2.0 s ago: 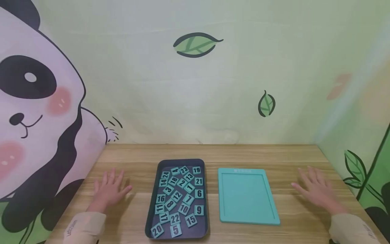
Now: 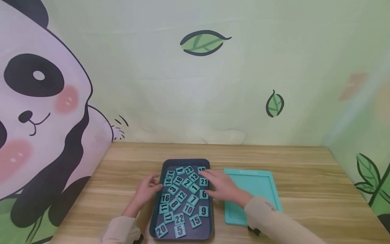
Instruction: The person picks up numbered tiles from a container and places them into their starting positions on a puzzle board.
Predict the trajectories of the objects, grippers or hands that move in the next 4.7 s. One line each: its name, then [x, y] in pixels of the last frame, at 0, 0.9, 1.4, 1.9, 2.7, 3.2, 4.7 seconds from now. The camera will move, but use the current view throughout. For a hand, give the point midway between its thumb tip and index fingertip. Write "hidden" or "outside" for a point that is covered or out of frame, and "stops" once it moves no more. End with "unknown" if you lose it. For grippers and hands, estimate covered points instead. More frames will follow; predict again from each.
teal number 1 tile: [194, 188] [194, 188] [194, 188] [194, 188] [223, 172] [232, 178] hidden
right hand: [199, 177] [192, 182] [191, 183] [190, 183] [218, 169] [226, 173] [215, 171]

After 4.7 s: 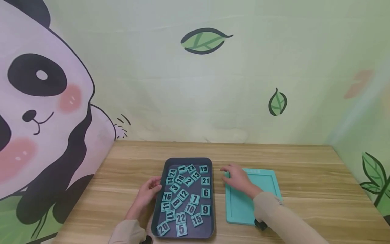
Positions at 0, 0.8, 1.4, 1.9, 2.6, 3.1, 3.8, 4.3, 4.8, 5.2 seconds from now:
teal number 2 tile: [188, 181] [188, 181] [188, 181] [188, 183] [190, 182] [205, 181] [241, 176] stops
right hand: [217, 170] [187, 174] [183, 177] [183, 179] [186, 178] [202, 177] [233, 172] [236, 172] [235, 172] [230, 170]

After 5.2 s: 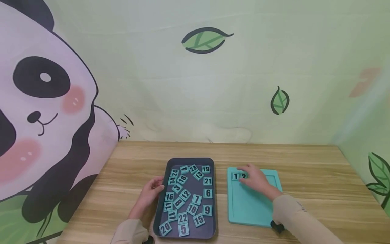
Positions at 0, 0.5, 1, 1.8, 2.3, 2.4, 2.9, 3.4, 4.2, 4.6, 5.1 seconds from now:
right hand: [232, 170] [218, 171] [205, 177] [185, 186] [179, 192] [178, 192] [180, 188] [181, 185] [176, 185] [178, 182] [180, 180]

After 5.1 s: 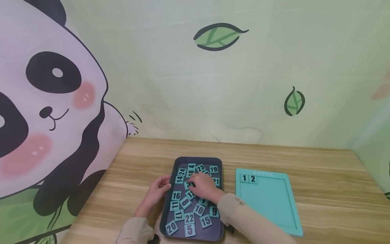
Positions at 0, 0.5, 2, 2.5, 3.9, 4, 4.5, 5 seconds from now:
teal number 3 tile: [188, 185] [194, 184] [259, 177] [262, 180] stops
right hand: [187, 179] [192, 179] [251, 172] [255, 175] [208, 165] [203, 166] [190, 172] [190, 174]

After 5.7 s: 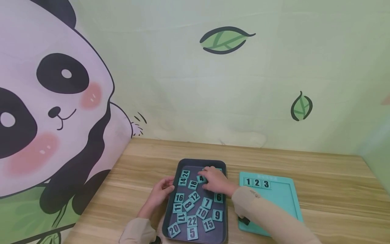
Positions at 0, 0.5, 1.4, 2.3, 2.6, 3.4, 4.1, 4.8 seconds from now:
teal number 4 tile: [201, 178] [202, 181] [212, 189] [265, 184] [275, 183] [277, 186] stops
right hand: [197, 176] [197, 177] [209, 184] [256, 178] [265, 178] [267, 180] [261, 178] [244, 178]

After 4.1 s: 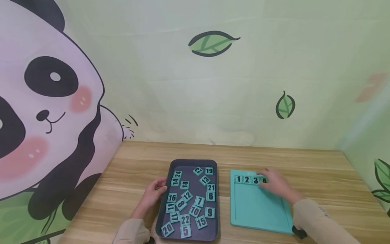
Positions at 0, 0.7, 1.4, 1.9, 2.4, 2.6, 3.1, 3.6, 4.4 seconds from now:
teal number 5 tile: [186, 232] [186, 232] [186, 232] [186, 232] [186, 232] [186, 232] [186, 232] [186, 232] [194, 221]
right hand: [250, 174] [234, 174] [222, 176] [209, 186] [198, 201] [194, 207] [187, 219] [183, 222] [192, 213]

